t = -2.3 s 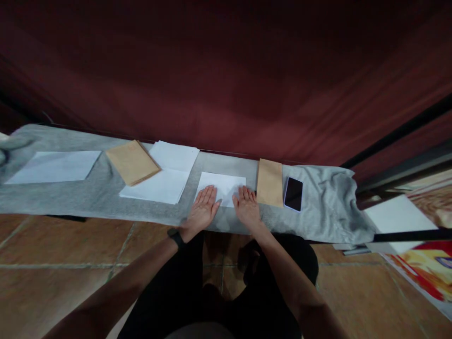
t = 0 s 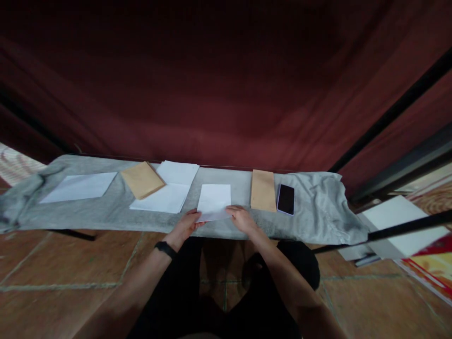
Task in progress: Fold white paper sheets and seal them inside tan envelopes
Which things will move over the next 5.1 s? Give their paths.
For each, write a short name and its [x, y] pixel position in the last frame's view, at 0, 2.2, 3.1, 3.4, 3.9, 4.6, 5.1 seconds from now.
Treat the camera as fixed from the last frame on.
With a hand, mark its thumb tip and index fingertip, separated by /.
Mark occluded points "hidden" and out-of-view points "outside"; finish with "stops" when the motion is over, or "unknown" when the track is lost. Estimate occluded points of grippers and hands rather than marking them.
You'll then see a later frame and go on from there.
left hand: [203, 211]/[200, 210] [205, 199]/[205, 202] [208, 200]/[211, 194] [219, 211]/[222, 198] [212, 208]/[208, 195] [218, 206]/[217, 194] [224, 201]/[221, 192]
right hand: [232, 216]/[222, 210] [232, 202]/[231, 202] [229, 201]/[230, 193] [217, 208]/[218, 197] [222, 210]/[226, 198] [227, 208]/[231, 198] [229, 207]/[231, 197]

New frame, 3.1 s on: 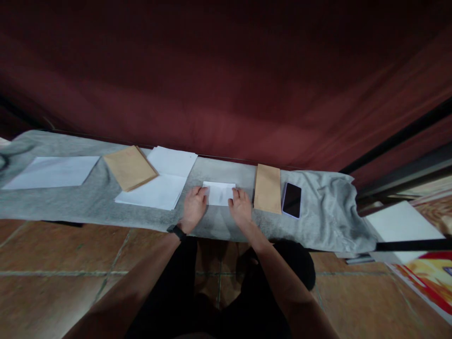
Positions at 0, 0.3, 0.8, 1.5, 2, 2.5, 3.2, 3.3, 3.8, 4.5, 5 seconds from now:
left hand: [207, 197]/[210, 189] [218, 209]/[222, 194] [210, 206]/[206, 191] [218, 204]/[216, 191] [224, 199]/[222, 187] [220, 200]/[219, 188] [216, 206]/[214, 193] [217, 206]/[214, 192] [216, 204]/[209, 191] [218, 206]/[216, 192] [220, 204]/[224, 193]
right hand: [230, 199]/[231, 189] [216, 206]/[218, 194] [222, 209]/[227, 195] [228, 207]/[232, 195] [230, 206]/[232, 195] [225, 205]/[226, 194] [222, 206]/[225, 194] [222, 206]/[226, 194] [224, 205]/[230, 193] [224, 206]/[230, 193] [226, 204]/[226, 194]

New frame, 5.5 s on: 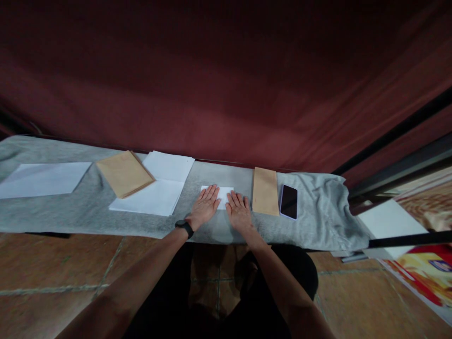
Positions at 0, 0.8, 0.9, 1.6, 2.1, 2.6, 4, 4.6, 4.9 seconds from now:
left hand: [218, 201]/[218, 189] [215, 202]/[214, 191] [212, 202]/[210, 190] [221, 207]/[224, 197] [226, 200]/[229, 190] [213, 199]/[210, 187] [216, 208]/[217, 195] [214, 206]/[211, 194] [205, 203]/[201, 192]

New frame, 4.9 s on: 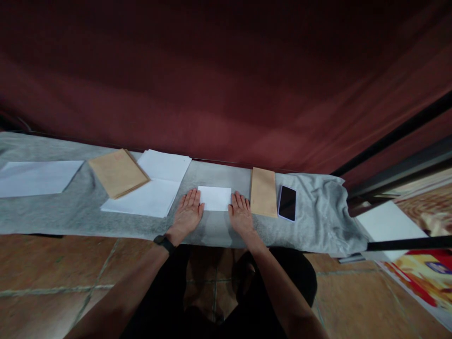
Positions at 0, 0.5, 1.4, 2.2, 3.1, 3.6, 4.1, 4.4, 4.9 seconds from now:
folded white paper sheet: [214, 199] [214, 198] [213, 199] [214, 198] [213, 198] [219, 184] [214, 198] stops
left hand: [201, 205]/[198, 192] [215, 209]/[214, 196] [224, 208]/[226, 196] [208, 200]/[204, 188] [225, 208]/[227, 200] [213, 186]/[216, 187] [201, 204]/[197, 197] [200, 208]/[199, 200] [221, 208]/[222, 195]

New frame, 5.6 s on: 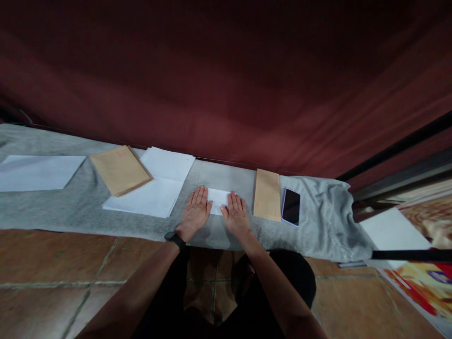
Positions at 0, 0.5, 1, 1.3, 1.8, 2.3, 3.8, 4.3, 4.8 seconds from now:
left hand: [210, 203]/[206, 190] [204, 204]/[201, 190] [217, 211]/[217, 197] [208, 207]/[206, 193] [205, 207]/[202, 193] [217, 209]/[219, 196] [215, 205]/[213, 192] [214, 203]/[211, 190] [217, 203]/[218, 189]
right hand: [223, 209]/[228, 195] [224, 207]/[231, 195] [222, 211]/[224, 198] [223, 210]/[228, 197] [226, 209]/[234, 197] [223, 212]/[226, 199] [226, 211]/[232, 198] [232, 208]/[238, 196] [227, 208]/[230, 196]

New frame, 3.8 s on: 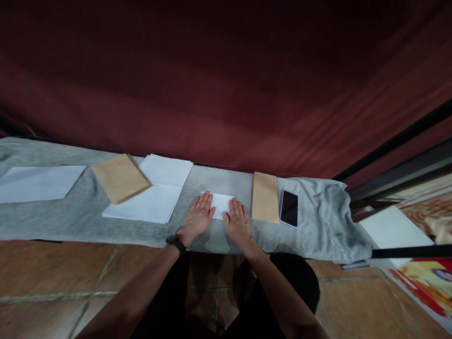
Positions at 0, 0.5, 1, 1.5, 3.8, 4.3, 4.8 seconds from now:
tan envelope: [120, 179] [120, 179] [120, 179] [120, 179] [82, 183] [175, 214] [189, 213]
left hand: [213, 209]/[211, 196] [212, 208]/[209, 194] [216, 207]/[216, 193] [208, 207]/[204, 193] [108, 198]/[100, 204] [195, 225]/[185, 228] [208, 227]/[204, 229]
right hand: [225, 215]/[230, 202] [230, 211]/[236, 200] [226, 212]/[228, 200] [227, 211]/[231, 199] [227, 212]/[234, 200] [212, 215]/[207, 209] [213, 218]/[208, 215]

